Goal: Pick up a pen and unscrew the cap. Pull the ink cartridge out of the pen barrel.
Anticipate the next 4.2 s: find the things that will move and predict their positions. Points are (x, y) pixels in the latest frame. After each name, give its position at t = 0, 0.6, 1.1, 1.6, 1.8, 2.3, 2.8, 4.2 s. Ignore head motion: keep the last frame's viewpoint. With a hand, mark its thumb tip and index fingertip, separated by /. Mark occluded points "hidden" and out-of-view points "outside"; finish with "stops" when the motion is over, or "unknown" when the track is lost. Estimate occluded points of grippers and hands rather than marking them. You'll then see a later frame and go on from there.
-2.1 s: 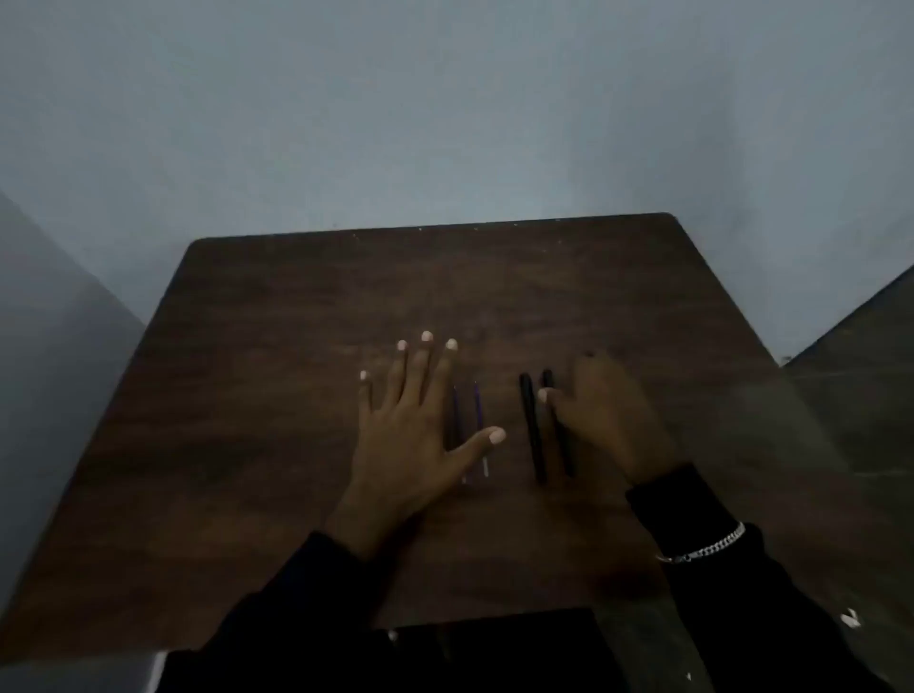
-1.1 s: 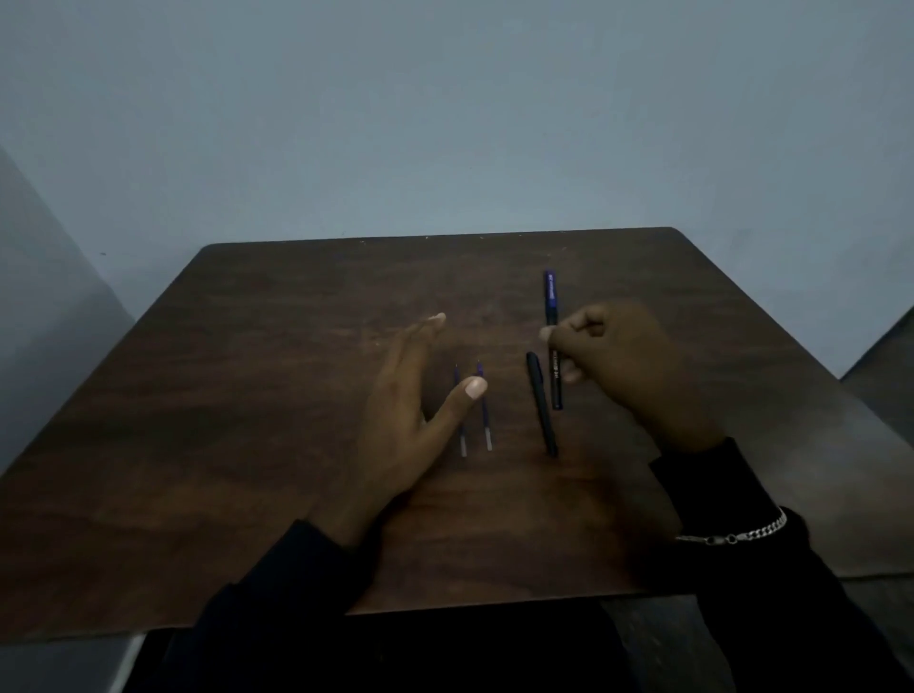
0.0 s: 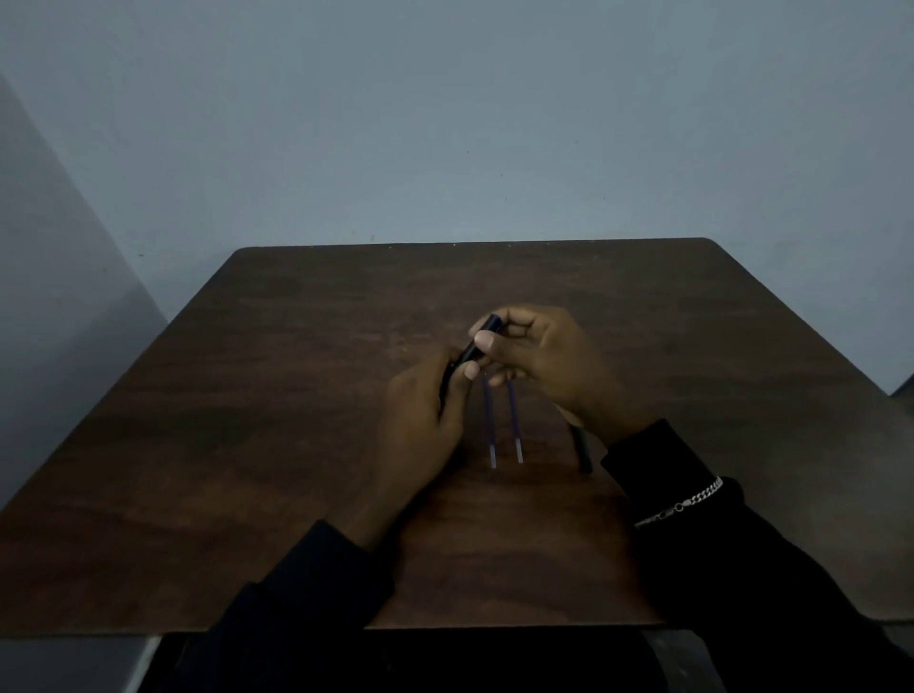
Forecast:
black pen barrel: (450, 376) (442, 386) (446, 385) (445, 389) (446, 390) (449, 390) (462, 395) (491, 412)
black pen cap with blue clip: (488, 330) (488, 333) (561, 297) (629, 371) (626, 378) (629, 391) stops
blue pen tip section: hidden hidden (471, 347) (475, 349) (476, 349) (478, 350) (493, 362) (534, 381)
left hand: (463, 360)/(468, 370) (466, 356)/(481, 338) (460, 362)/(476, 376) (456, 369)/(462, 404) (457, 369)/(463, 405) (461, 370)/(468, 405) (474, 378)/(475, 397) (502, 398)/(506, 403)
right hand: (482, 336)/(475, 340) (481, 336)/(474, 337) (560, 294)/(545, 283) (615, 379)/(627, 372) (611, 381)/(623, 380) (638, 362)/(634, 380) (618, 315)/(617, 346) (525, 400)/(513, 359)

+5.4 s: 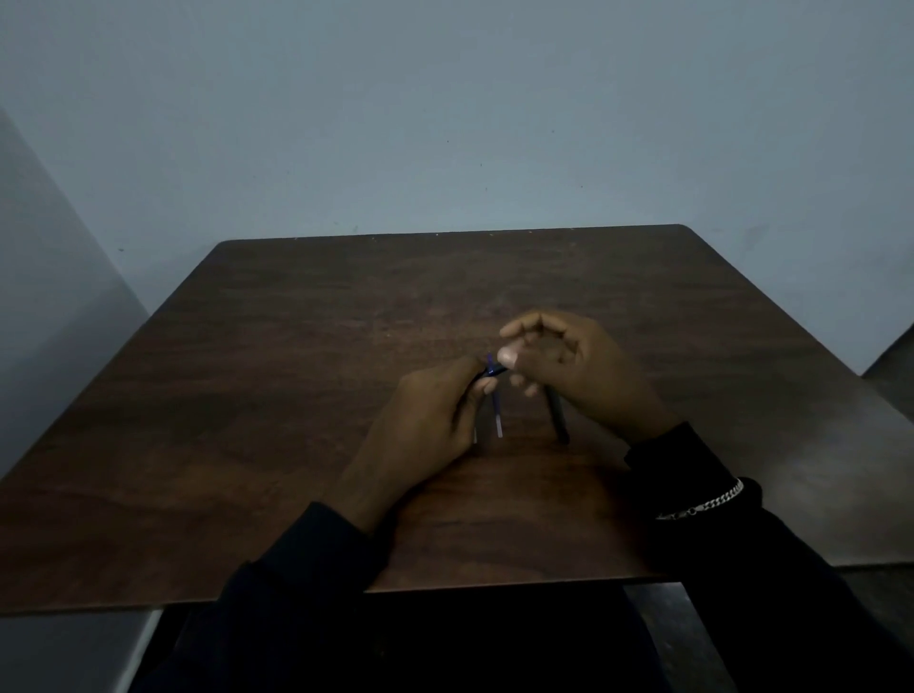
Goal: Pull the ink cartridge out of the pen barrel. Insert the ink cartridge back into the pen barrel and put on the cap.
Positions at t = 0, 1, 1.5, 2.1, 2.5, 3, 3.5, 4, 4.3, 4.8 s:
black pen barrel: (468, 389) (469, 387) (469, 387) (464, 384) (458, 380) (456, 380) (456, 381) (456, 379) (453, 375) (447, 375)
blue pen tip section: (504, 364) (514, 360) (518, 356) (530, 337) (601, 301) (629, 349) (617, 363) stops
blue ink cartridge: hidden hidden hidden (489, 361) (496, 352) (497, 351) (496, 353) (492, 352) (479, 350) (468, 337)
left hand: (487, 376)/(484, 388) (485, 377)/(487, 384) (486, 375)/(485, 386) (480, 365)/(492, 365) (473, 361)/(477, 373) (472, 359)/(474, 372) (472, 361)/(474, 379) (472, 359)/(476, 376) (467, 357)/(474, 367) (463, 356)/(477, 360)
right hand: (503, 354)/(502, 345) (511, 378)/(496, 350) (503, 366)/(500, 336) (526, 343)/(519, 328) (593, 291)/(604, 265) (622, 347)/(627, 338) (611, 360)/(616, 356) (647, 292)/(634, 303) (518, 338)/(516, 326) (488, 323)/(486, 331)

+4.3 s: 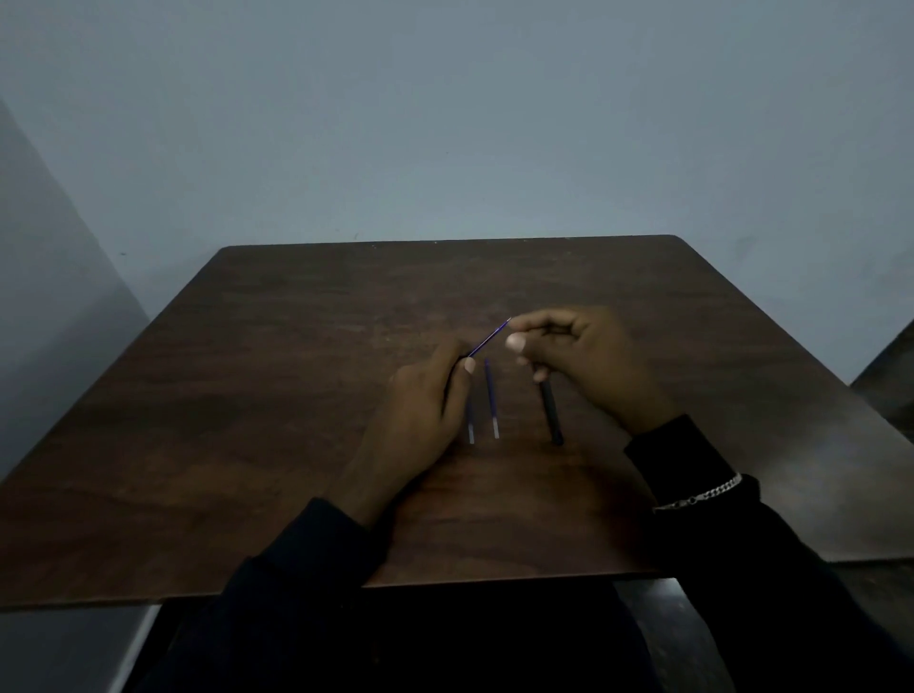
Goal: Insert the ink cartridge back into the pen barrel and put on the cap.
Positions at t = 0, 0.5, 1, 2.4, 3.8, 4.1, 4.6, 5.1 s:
black pen barrel: (451, 377) (445, 377) (321, 372) (335, 379) (433, 370) (440, 379) stops
blue ink cartridge: (477, 347) (471, 336) (377, 365) (383, 373) stops
blue ink cartridge: (491, 397) (491, 397) (491, 397) (482, 403) (521, 301) (514, 302) (504, 311) (465, 350)
left hand: (465, 359)/(472, 369) (461, 358)/(474, 362) (339, 353)/(343, 377) (351, 361)/(355, 385) (446, 357)/(458, 372) (453, 364)/(467, 370) (456, 364)/(463, 378) (455, 361)/(466, 368)
right hand: (514, 342)/(512, 330) (485, 327)/(483, 335) (389, 337)/(398, 343) (488, 375)/(494, 370) (536, 287)/(526, 286) (523, 286)/(514, 287) (511, 300)/(502, 299) (473, 347)/(464, 319)

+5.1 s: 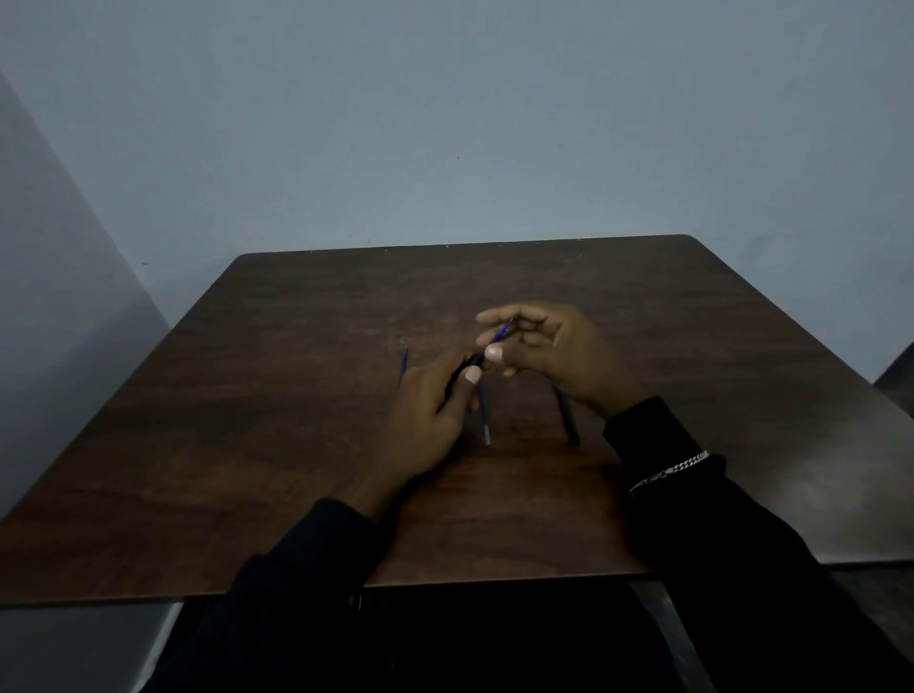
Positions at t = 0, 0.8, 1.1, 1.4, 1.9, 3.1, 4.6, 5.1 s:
blue pen tip section: hidden hidden hidden (624, 373) (625, 372) (538, 307) (505, 359) (502, 364)
left hand: (471, 362)/(481, 369) (473, 366)/(480, 386) (474, 364)/(484, 379) (476, 363)/(486, 376) (474, 365)/(481, 382) (474, 366)/(481, 383) (483, 376)/(478, 395) (484, 376)/(485, 388)
right hand: (489, 348)/(479, 320) (500, 334)/(498, 334) (518, 324)/(504, 321) (607, 301)/(593, 306) (631, 362)/(635, 368) (543, 309)/(536, 297) (505, 355)/(506, 354) (509, 366)/(501, 353)

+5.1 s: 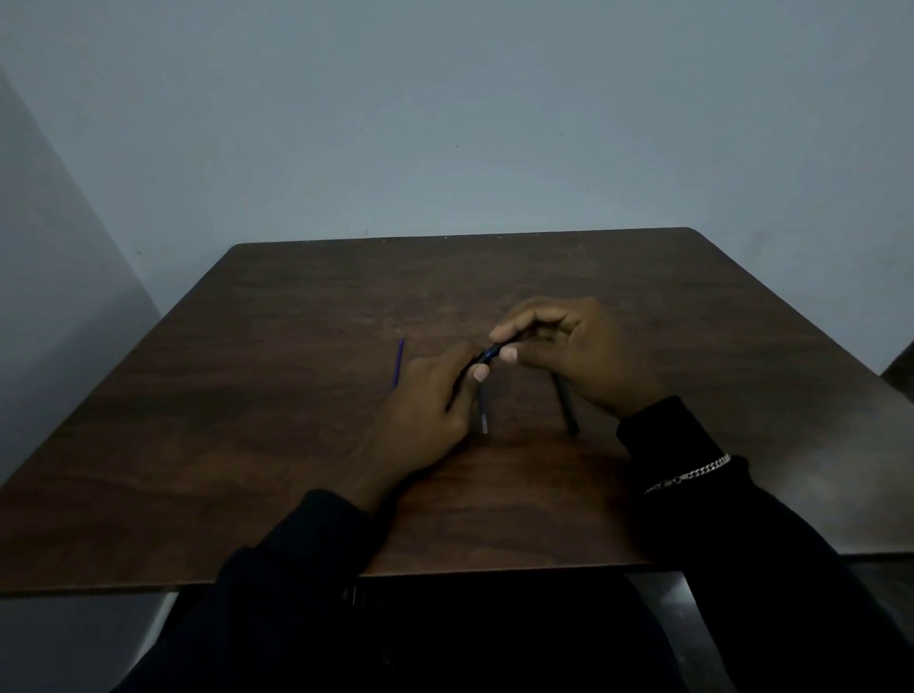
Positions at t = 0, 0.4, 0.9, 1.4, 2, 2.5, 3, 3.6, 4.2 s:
right hand: (507, 352)/(499, 338) (487, 350)/(489, 327) (488, 340)/(508, 359) (488, 342)/(505, 361) (490, 344)/(502, 359) (496, 343)/(497, 345) (495, 337)/(497, 342) (494, 343)/(510, 363) (501, 319)/(512, 351)

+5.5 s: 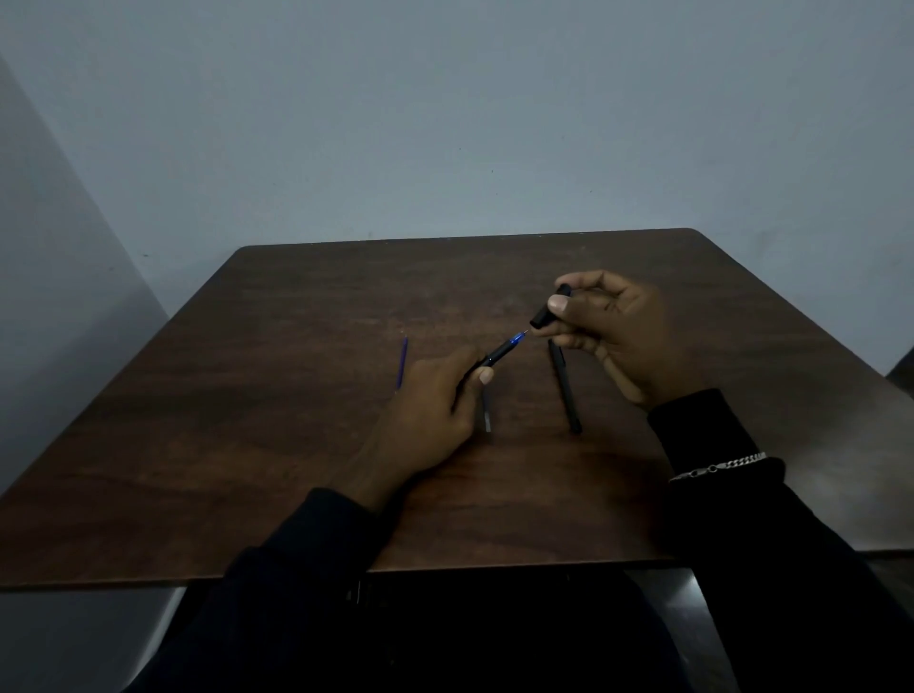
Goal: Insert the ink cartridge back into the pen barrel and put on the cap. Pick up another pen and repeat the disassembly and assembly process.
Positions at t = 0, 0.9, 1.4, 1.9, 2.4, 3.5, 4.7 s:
black pen barrel: (466, 379) (463, 381) (464, 378) (540, 386) (614, 399) (608, 400) (615, 416)
black pen cap with blue clip: (551, 306) (507, 344) (506, 339) (560, 314) (596, 344) (592, 355) hidden
black capped pen: (564, 387) (564, 387) (564, 387) (564, 387) hidden (603, 407) (565, 344)
left hand: (485, 364)/(471, 389) (481, 366)/(473, 389) (484, 362)/(485, 386) (557, 356)/(542, 379) (609, 364)/(598, 362) (575, 346)/(573, 361) (543, 329)/(541, 345)
right hand: (553, 301)/(556, 287) (522, 334)/(521, 330) (522, 322)/(520, 315) (563, 323)/(566, 301) (599, 361)/(602, 350) (606, 364)/(609, 361) (549, 352)/(550, 326)

